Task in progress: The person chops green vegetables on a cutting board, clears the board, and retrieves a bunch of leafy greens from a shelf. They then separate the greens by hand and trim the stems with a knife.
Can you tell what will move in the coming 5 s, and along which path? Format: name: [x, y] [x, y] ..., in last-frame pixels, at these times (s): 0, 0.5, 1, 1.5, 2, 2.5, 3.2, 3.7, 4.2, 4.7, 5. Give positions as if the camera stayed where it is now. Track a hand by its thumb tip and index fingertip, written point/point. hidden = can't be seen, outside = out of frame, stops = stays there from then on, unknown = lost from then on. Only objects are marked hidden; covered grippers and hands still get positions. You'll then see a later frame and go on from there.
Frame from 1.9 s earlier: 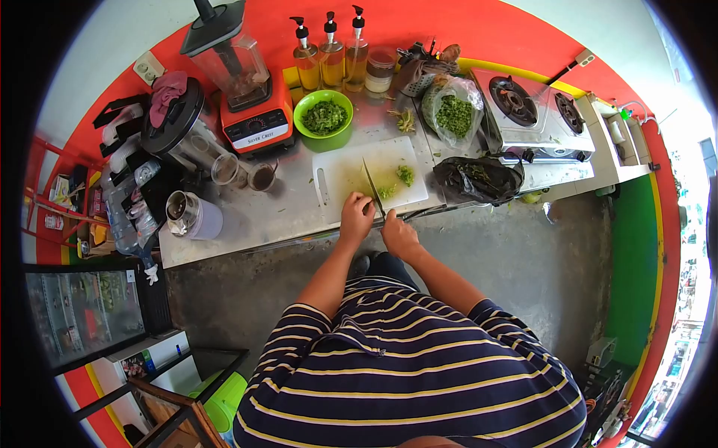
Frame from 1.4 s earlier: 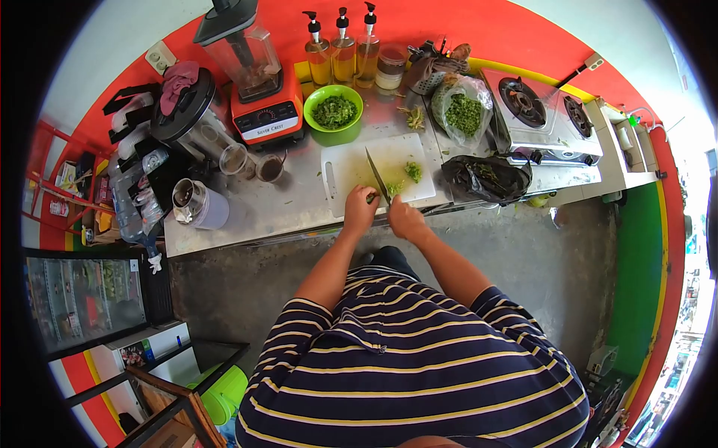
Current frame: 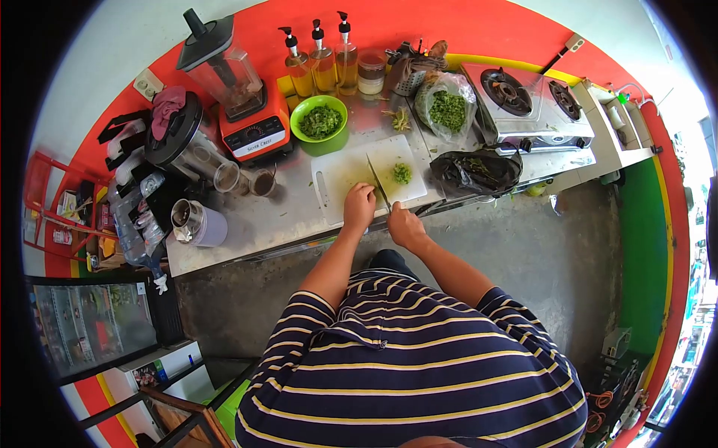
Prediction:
kitchen knife: [379, 184] [380, 186] [378, 182] [376, 183] [369, 184] [391, 185] [400, 175] [382, 141] [364, 130] [344, 109] [343, 109]
white cutting board: [368, 179] [368, 179] [368, 179] [368, 179] [368, 179] [368, 179] [365, 184] [351, 160] [323, 153] [330, 152] [333, 153]
small pile of chopped greens: [402, 172] [402, 172] [402, 172] [402, 172] [402, 172] [402, 172] [403, 171] [380, 133] [332, 119] [320, 113] hidden
left hand: [372, 188]/[373, 184] [373, 186]/[374, 183] [372, 187]/[372, 184] [370, 186]/[370, 184] [334, 189]/[331, 183] [325, 199]/[315, 198] [333, 206]/[326, 200] [333, 190]/[321, 189] [327, 189]/[315, 196] [339, 179]/[331, 187] [342, 177]/[335, 184]
right hand: [391, 215]/[398, 210] [394, 218]/[401, 211] [394, 214]/[398, 206] [390, 214]/[394, 205] [383, 213]/[392, 207] [399, 211]/[409, 208] [418, 201]/[424, 197] [406, 150]/[405, 146] [399, 119]/[388, 117] [361, 103]/[354, 104] [358, 101]/[351, 99]

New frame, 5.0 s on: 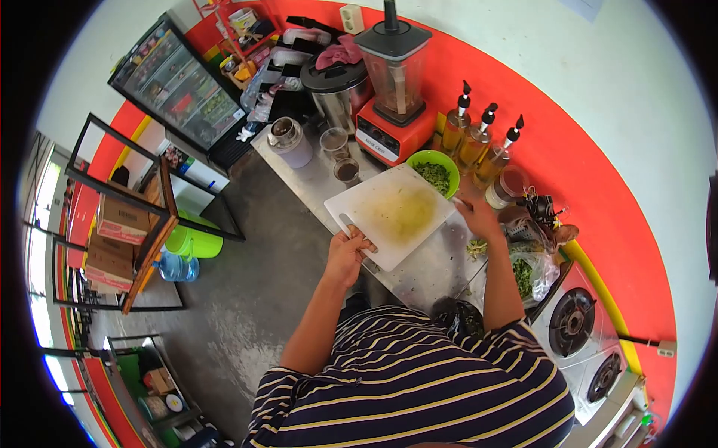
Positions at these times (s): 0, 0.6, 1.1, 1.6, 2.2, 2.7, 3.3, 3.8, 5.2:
kitchen knife: [444, 193] [442, 179] [438, 173] [444, 204] [452, 188] [462, 250] [431, 268] [429, 273] [450, 322]
white cutting board: [389, 214] [390, 223] [412, 229] [406, 217] [385, 217] [398, 239] [390, 248] [395, 248] [403, 278]
left hand: [366, 235]/[355, 234] [359, 248]/[347, 243] [380, 249]/[370, 242] [376, 228]/[367, 226] [354, 232]/[344, 228] [357, 240]/[351, 230] [356, 232]/[365, 221] [373, 239]/[378, 217] [479, 377]/[486, 371]
right hand: [459, 201]/[459, 192] [464, 200]/[465, 198] [450, 180]/[447, 200] [464, 222]/[465, 236] [468, 211]/[470, 195] [460, 277]/[470, 268] [403, 302]/[422, 290] [402, 304]/[428, 297] [482, 398]/[483, 394]

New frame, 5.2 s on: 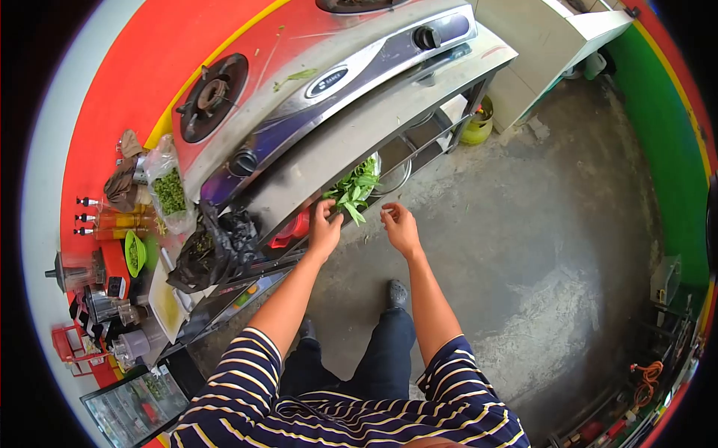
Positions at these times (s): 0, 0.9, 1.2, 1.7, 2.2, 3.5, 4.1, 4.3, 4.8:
bunch of leafy greens with roots: [355, 188] [351, 194] [353, 202] [361, 218] [367, 218] [391, 213] [415, 256] [422, 263] [237, 234]
translucent white plastic bag: [371, 166] [371, 166] [371, 166] [357, 185] [359, 194] [377, 176] [383, 193] [364, 184] [135, 200]
left hand: [340, 215]/[336, 203] [343, 196]/[344, 191] [352, 180]/[353, 163] [350, 162]/[342, 157] [345, 169]/[359, 171] [367, 170]/[354, 164] [379, 221]/[390, 206] [366, 211]/[379, 188] [192, 210]/[203, 193]
right hand: [383, 210]/[384, 206] [359, 183]/[376, 178] [362, 190]/[380, 184] [373, 207]/[384, 193] [381, 210]/[386, 193] [404, 194]/[406, 193] [435, 230]/[436, 225] [451, 222]/[452, 220] [228, 171]/[245, 176]

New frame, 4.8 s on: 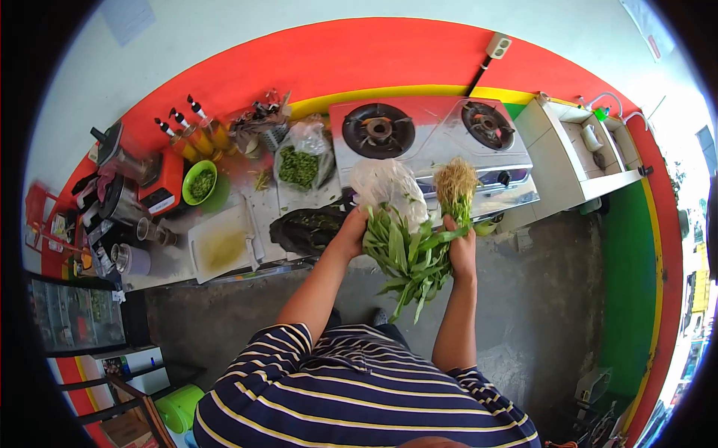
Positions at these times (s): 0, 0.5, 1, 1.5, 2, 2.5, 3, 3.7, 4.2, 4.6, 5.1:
kitchen knife: [252, 232] [252, 232] [252, 232] [252, 232] [252, 232] [252, 232] [252, 232] [251, 226] [249, 222] [259, 223] [234, 244]
bunch of leafy greens with roots: [426, 241] [362, 220] [356, 223] [348, 207] [281, 199] [266, 183] [261, 183] [204, 247] [207, 249] [217, 245] [221, 246]
translucent white plastic bag: [388, 190] [336, 164] [296, 215] [304, 220] [334, 220] stops
left hand: [382, 209]/[389, 203] [313, 172]/[325, 167] [294, 218]/[292, 213] [300, 220]/[306, 224] [237, 207]/[237, 200] [265, 181]/[259, 171] [261, 188]/[255, 173] [205, 238]/[205, 231] [214, 232]/[213, 239] [231, 236]/[225, 244] [231, 233]/[229, 239]
right hand: [447, 216]/[444, 219] [386, 185]/[384, 188] [376, 191]/[376, 193] [378, 176]/[377, 174] [287, 175]/[304, 159] [271, 189]/[289, 163] [267, 201]/[281, 169] [225, 241]/[221, 213] [243, 248]/[249, 232] [250, 245]/[260, 237] [229, 254]/[238, 253]

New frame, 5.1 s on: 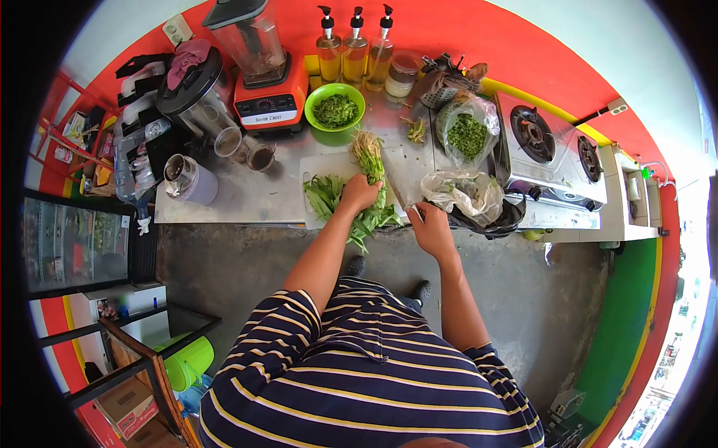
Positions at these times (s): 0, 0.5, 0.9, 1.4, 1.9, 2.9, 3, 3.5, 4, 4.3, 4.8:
kitchen knife: [399, 195] [400, 198] [399, 197] [398, 197] [401, 194] [394, 160] stops
bunch of leafy greens with roots: [357, 190] [359, 183] [359, 183] [358, 183] [361, 182] [366, 182] [366, 182] [363, 179] [357, 173] [381, 162] [512, 169]
left hand: [381, 179]/[367, 184] [381, 174]/[368, 180] [379, 172]/[368, 176] [377, 174]/[366, 175] [379, 175]/[368, 176] [346, 148]/[332, 140] [354, 151]/[335, 138] [371, 160]/[366, 166] [358, 153]/[362, 153] [371, 139]/[369, 142] [461, 152]/[463, 146]
right hand: [412, 207]/[415, 208] [413, 214]/[418, 220] [412, 215]/[418, 221] [410, 213]/[419, 219] [415, 211]/[423, 216] [397, 181]/[402, 177] [394, 182]/[398, 180] [370, 174]/[385, 169] [362, 162]/[373, 159] [386, 152]/[391, 148] [528, 163]/[550, 154]

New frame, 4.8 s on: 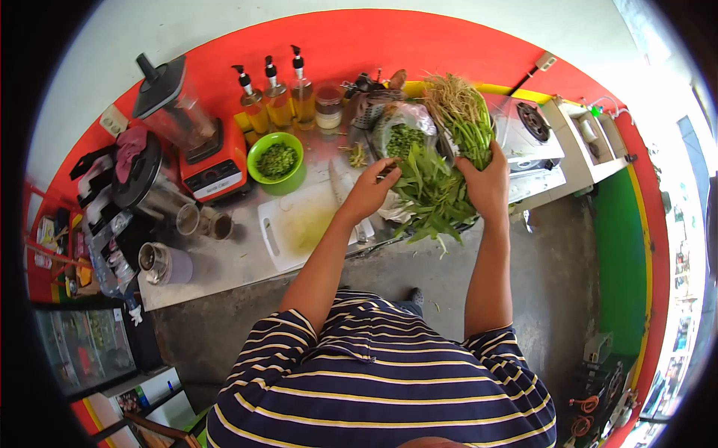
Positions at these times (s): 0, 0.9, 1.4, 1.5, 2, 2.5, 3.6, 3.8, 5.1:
bunch of leafy greens with roots: [449, 168] [439, 190] [434, 192] [435, 191] [431, 191] [432, 192] [428, 201] stops
single leafy green stalk: hidden hidden hidden hidden hidden [404, 201] [471, 178] [470, 182] [302, 235]
left hand: [398, 167]/[399, 160] [400, 195]/[402, 197] [397, 195]/[385, 196] [396, 196]/[385, 193] [401, 205]/[403, 198] [395, 209]/[401, 196] [458, 181]/[456, 175] [451, 180]/[448, 172] [313, 243]/[308, 229]
right hand: [462, 156]/[482, 139] [421, 198]/[421, 184] [415, 202]/[421, 184] [416, 198]/[420, 183] [412, 199]/[413, 190] [409, 198]/[413, 192] [488, 175]/[483, 172] [501, 181]/[493, 177] [357, 225]/[363, 216]

